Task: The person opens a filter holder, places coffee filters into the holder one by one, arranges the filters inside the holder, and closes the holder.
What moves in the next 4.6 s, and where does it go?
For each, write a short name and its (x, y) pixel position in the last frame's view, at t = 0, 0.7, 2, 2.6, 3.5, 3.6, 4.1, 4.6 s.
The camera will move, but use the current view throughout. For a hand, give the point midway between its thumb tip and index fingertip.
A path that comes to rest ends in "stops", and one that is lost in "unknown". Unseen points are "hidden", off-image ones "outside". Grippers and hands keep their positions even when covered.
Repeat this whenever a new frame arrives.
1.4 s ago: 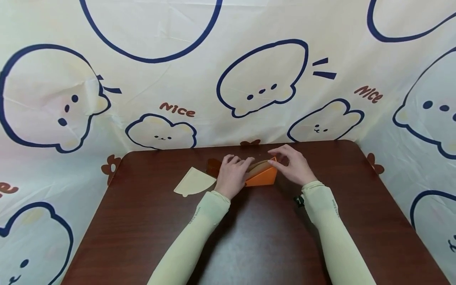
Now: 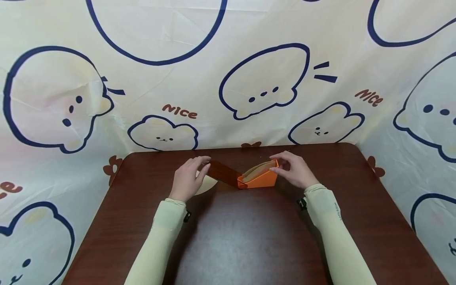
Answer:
brown paper coffee filter: (205, 184) (203, 183) (195, 172) (188, 161) (206, 147) (210, 150) (242, 158) (258, 161)
left hand: (205, 163) (200, 179) (187, 178) (181, 161) (195, 147) (201, 148) (232, 157) (244, 161)
right hand: (266, 164) (266, 164) (267, 164) (267, 164) (269, 155) (267, 152) (254, 153) (260, 154)

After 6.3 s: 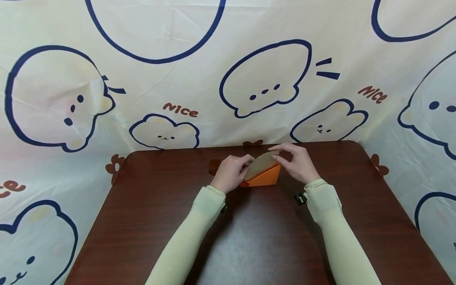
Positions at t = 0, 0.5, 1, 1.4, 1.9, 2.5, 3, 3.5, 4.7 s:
left hand: (249, 165) (249, 163) (252, 167) (253, 170) (252, 171) (244, 165) (223, 163) (217, 166) (220, 170)
right hand: (266, 154) (267, 159) (266, 160) (267, 164) (265, 166) (264, 163) (269, 163) stops

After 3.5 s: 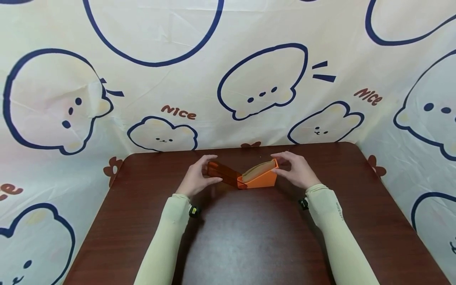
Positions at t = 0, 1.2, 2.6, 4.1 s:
left hand: (215, 168) (218, 172) (237, 170) (250, 170)

